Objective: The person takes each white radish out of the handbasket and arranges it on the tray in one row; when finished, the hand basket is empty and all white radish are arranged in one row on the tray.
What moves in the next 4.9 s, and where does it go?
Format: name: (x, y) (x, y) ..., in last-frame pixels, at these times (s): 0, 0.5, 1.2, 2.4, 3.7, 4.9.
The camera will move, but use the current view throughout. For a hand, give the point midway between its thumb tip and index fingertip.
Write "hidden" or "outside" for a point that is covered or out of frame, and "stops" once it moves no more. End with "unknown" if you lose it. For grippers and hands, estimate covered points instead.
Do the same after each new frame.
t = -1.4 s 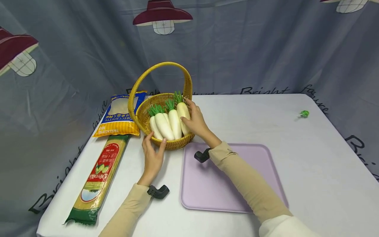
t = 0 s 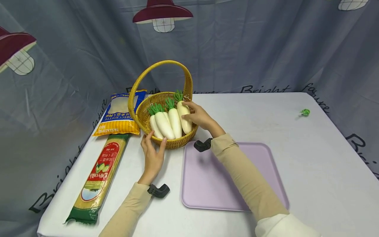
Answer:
cream-white radish with green top: (185, 117) (185, 116) (186, 116) (199, 178) (188, 178) (189, 179)
right hand: (185, 109) (186, 108) (191, 107) (204, 171) (195, 167) (193, 114)

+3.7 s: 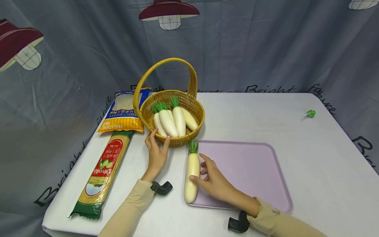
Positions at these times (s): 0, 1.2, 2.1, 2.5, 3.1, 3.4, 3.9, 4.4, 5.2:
white radish with green top: (179, 121) (179, 121) (179, 121) (179, 120) (180, 120) (180, 120) (179, 120) (181, 118) (182, 114)
right hand: (199, 166) (197, 112) (186, 115) (184, 117) (184, 116) (183, 117) (180, 117) (179, 118) (182, 111)

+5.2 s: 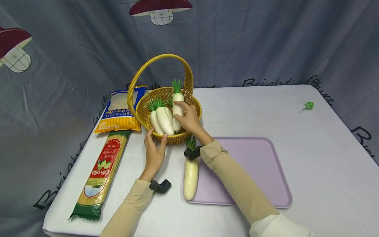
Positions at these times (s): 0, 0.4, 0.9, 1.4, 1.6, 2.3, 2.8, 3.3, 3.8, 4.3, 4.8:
white radish with green top: (178, 111) (177, 111) (185, 112) (199, 131) (206, 144) (206, 169) stops
right hand: (178, 108) (180, 105) (191, 106) (205, 126) (211, 139) (208, 165) (205, 168) (206, 171) (209, 146) (201, 110) (193, 96)

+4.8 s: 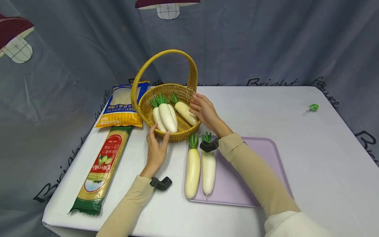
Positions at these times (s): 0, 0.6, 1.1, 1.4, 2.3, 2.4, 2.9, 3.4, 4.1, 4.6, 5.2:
cream-white radish with green top: (187, 113) (187, 113) (183, 115) (182, 115) (179, 111) (179, 111) (181, 106) (186, 105) (213, 132) (231, 159) (226, 169)
right hand: (197, 94) (191, 103) (189, 108) (188, 110) (180, 106) (181, 105) (185, 101) (191, 100) (222, 129) (236, 157) (228, 170)

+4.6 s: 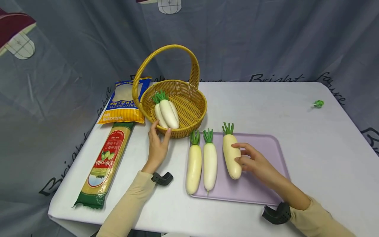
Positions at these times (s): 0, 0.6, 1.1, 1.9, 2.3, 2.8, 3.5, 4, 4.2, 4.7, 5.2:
cream-white radish with green top: (232, 156) (227, 166) (223, 169) (223, 172) stops
right hand: (238, 154) (230, 167) (224, 169) (231, 155) (219, 141) (197, 114) (181, 101) (175, 106) (173, 109) stops

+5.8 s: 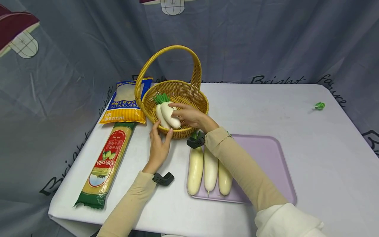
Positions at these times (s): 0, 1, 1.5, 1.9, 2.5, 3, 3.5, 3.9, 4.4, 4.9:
white radish with green top: (171, 115) (176, 111) (191, 114) (219, 135) (249, 159) (244, 170) (241, 172) stops
right hand: (173, 111) (181, 105) (199, 108) (228, 129) (258, 156) (251, 167) (249, 168) (250, 164) (242, 149) (223, 117)

